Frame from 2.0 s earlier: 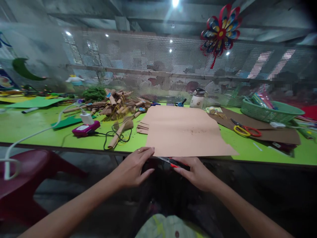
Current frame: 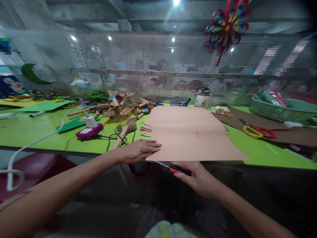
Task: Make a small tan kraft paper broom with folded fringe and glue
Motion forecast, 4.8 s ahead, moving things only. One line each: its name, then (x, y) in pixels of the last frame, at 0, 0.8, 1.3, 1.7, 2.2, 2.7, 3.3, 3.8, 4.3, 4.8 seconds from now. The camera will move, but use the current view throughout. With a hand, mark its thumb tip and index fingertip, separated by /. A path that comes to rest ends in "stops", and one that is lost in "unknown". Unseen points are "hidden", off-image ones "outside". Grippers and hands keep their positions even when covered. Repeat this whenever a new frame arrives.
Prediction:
red and black utility knife: (173, 169) (173, 170) (173, 172) (168, 170) (168, 170) (157, 188) (233, 118) (230, 127) (237, 126) (237, 126)
large tan kraft paper sheet: (188, 134) (189, 135) (189, 135) (189, 135) (189, 135) (188, 135) (187, 133) (185, 128) (188, 128) (187, 127)
long tan kraft paper strip: hidden hidden hidden hidden hidden hidden hidden (195, 157) (188, 143) (192, 158)
left hand: (152, 155)/(162, 150) (152, 156)/(161, 151) (152, 155)/(161, 151) (152, 155)/(162, 151) (153, 155)/(161, 150) (153, 155)/(161, 150) (165, 160)/(163, 150) (162, 154)/(159, 149) (158, 156)/(154, 157) (155, 159)/(157, 161)
right hand: (177, 175)/(168, 166) (178, 176)/(171, 166) (178, 178)/(170, 167) (172, 176)/(165, 166) (173, 177)/(167, 166) (170, 199)/(162, 185) (233, 122)/(232, 120) (233, 123)/(231, 121) (248, 152)/(242, 157) (223, 134)/(215, 122)

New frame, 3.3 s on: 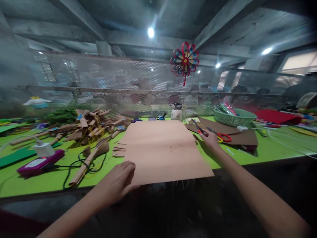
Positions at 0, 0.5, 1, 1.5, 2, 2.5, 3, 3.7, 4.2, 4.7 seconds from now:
red and black utility knife: (199, 129) (198, 137) (200, 137) (200, 137) (200, 137) (200, 137) (200, 137) (200, 137) hidden hidden
large tan kraft paper sheet: (162, 148) (161, 143) (160, 144) (159, 143) (159, 143) (159, 143) (159, 143) (159, 143) (157, 139) (159, 140)
long tan kraft paper strip: hidden (170, 172) (161, 159) (161, 176) (163, 164) (164, 137) (161, 132) (158, 136) (158, 145) (161, 148)
left hand: (138, 183)/(137, 171) (136, 175)/(133, 171) (129, 179)/(126, 182) (122, 185)/(125, 187) (126, 156)/(128, 160) (140, 138)/(134, 141) (137, 123)/(134, 125) (147, 132)/(150, 133) (147, 137)/(152, 142) (149, 140)/(154, 146)
right hand: (200, 133)/(200, 130) (200, 134)/(199, 132) (209, 159)/(207, 164) (187, 146)/(181, 136) (192, 153)/(188, 156) (192, 131)/(194, 135) (186, 129)/(185, 130) (185, 120)/(185, 122) (180, 130)/(178, 127) (182, 135)/(181, 130)

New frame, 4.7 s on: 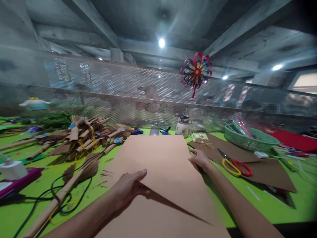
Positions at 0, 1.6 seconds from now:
left hand: (148, 170)/(154, 179) (147, 162)/(151, 160)

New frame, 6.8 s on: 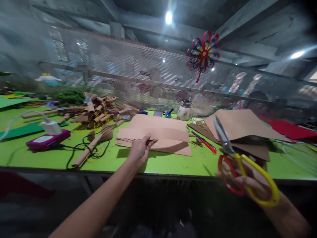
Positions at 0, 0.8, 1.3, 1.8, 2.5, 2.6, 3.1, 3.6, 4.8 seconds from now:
long tan kraft paper strip: (159, 140) (164, 161) (176, 156) (167, 162) stops
scissors with red and yellow handles: (234, 162) (202, 181) (199, 165) outside (154, 230) (151, 233) (152, 232) (151, 234) (155, 227)
left hand: (152, 135)/(149, 138) (175, 164)/(175, 167) (152, 173)/(155, 172) (151, 175)/(152, 176) (150, 175)/(150, 182) (149, 175)/(150, 181) (149, 176)/(151, 179) (149, 176)/(151, 179) (148, 174)/(153, 174)
right hand: (235, 174)/(229, 160) (195, 162)/(197, 155) (196, 154)/(204, 145) outside/(177, 234) (162, 219)/(159, 202) (162, 219)/(159, 202) (162, 219)/(159, 203) (162, 219)/(158, 202) (161, 215)/(159, 204)

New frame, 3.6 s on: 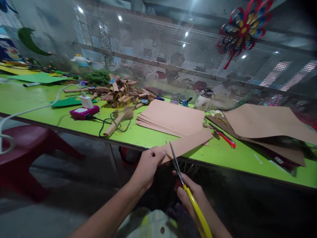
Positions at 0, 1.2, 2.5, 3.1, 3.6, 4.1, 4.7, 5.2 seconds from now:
long tan kraft paper strip: (184, 144) (183, 143) (185, 143) (183, 142) (190, 118) (206, 119) (224, 121) (224, 121)
scissors with red and yellow handles: (185, 186) (185, 185) (221, 135) stops
left hand: (169, 151)/(169, 155) (167, 150)/(171, 151) (179, 120)/(175, 121) (176, 121)/(174, 119) (175, 121)/(174, 120) (176, 121)/(173, 120) (183, 122)/(180, 120) (181, 123)/(182, 119)
right hand: (178, 187)/(173, 175) (177, 185)/(173, 177) (221, 134)/(222, 131) (206, 133)/(201, 128) (210, 122)/(209, 123) unknown

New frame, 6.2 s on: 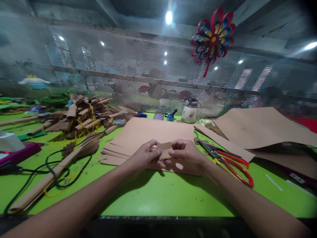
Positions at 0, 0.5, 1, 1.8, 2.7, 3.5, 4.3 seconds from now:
small tan kraft paper piece: (165, 150) (167, 152) (166, 155) stops
left hand: (167, 153)/(163, 150) (163, 147)/(167, 151) (168, 154)/(166, 163) (170, 154)/(164, 162) (167, 154)/(164, 162) (171, 155)/(167, 163) (168, 154)/(164, 160)
right hand: (170, 154)/(170, 150) (175, 154)/(172, 152) (174, 155)/(169, 155) (168, 150)/(171, 155) (169, 149)/(175, 157) (167, 153)/(170, 155) (168, 152)/(169, 155)

